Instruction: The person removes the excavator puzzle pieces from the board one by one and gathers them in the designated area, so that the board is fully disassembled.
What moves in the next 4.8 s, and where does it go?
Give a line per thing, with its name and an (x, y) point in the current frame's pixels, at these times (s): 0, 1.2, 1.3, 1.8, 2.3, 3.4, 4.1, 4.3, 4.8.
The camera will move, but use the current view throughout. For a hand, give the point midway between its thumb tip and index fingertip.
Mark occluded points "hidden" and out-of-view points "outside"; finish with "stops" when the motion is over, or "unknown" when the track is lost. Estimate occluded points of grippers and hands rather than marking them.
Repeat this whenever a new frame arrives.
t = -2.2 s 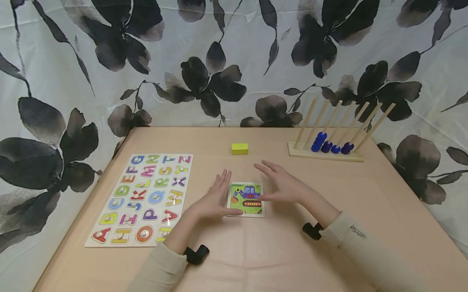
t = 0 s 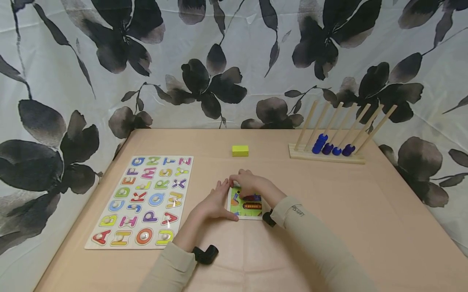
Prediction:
green corner puzzle piece with excavator arm joint: (235, 191) (235, 191) (235, 191) (235, 190) (237, 188) (263, 185) (284, 186) (286, 187) (286, 189)
right hand: (234, 195) (235, 193) (235, 193) (236, 193) (233, 193) (261, 187) (283, 186) (285, 187) (286, 189)

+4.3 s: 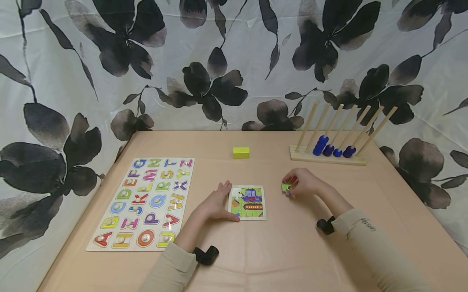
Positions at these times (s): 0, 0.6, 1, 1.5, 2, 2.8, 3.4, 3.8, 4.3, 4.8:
right hand: (286, 189) (287, 191) (277, 186) (257, 189) (248, 193) (248, 194) (248, 194) (247, 194) (247, 194) (256, 191)

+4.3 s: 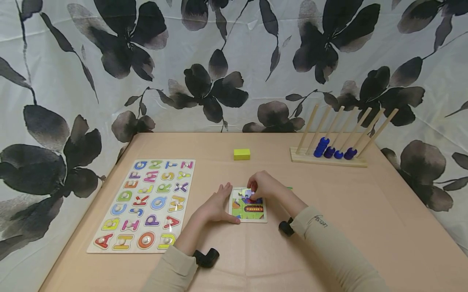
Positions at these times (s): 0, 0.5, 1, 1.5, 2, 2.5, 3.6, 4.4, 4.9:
green edge puzzle piece with blue cab window: (248, 193) (255, 190) (277, 187) (297, 187) (307, 191) stops
right hand: (247, 196) (257, 193) (280, 189) (301, 190) (312, 193) (312, 195) (302, 192) (270, 191) (256, 194)

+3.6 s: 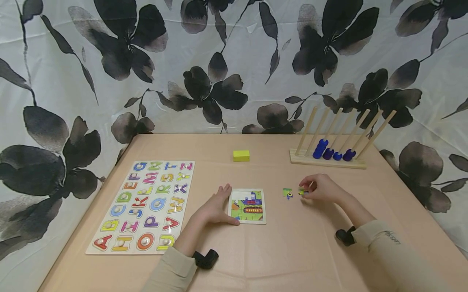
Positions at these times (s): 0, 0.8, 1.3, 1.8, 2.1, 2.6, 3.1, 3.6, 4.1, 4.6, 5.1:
green corner puzzle piece with purple cab rear: (257, 195) (257, 195) (257, 195) (257, 195) (258, 195) (257, 195) (258, 195) (256, 195) (265, 194) (288, 192) (312, 195)
right hand: (301, 193) (269, 192) (256, 196) (253, 199) (254, 201) (253, 200) (254, 198) (253, 198) (263, 196) (288, 194) (312, 197)

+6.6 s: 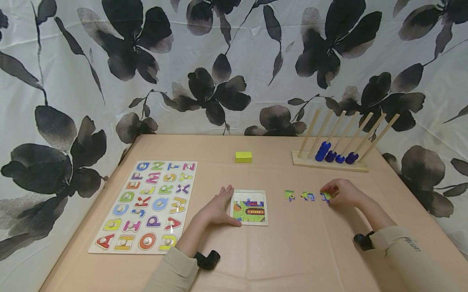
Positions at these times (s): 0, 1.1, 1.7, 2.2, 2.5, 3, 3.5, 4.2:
right hand: (327, 199) (300, 196) (278, 199) (257, 200) (247, 202) (240, 206) stops

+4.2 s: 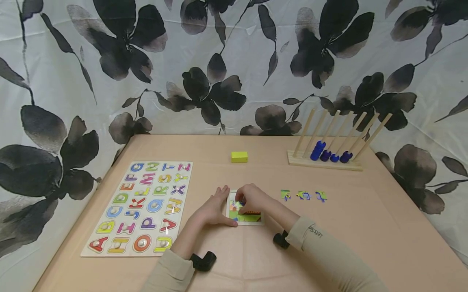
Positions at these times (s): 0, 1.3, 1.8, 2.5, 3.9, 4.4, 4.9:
green edge puzzle piece with orange bucket: (235, 206) (238, 204) (250, 202) (284, 209) (285, 210) hidden hidden
right hand: (235, 209) (237, 207) (252, 204) (286, 210) (281, 210) (265, 207) (249, 206)

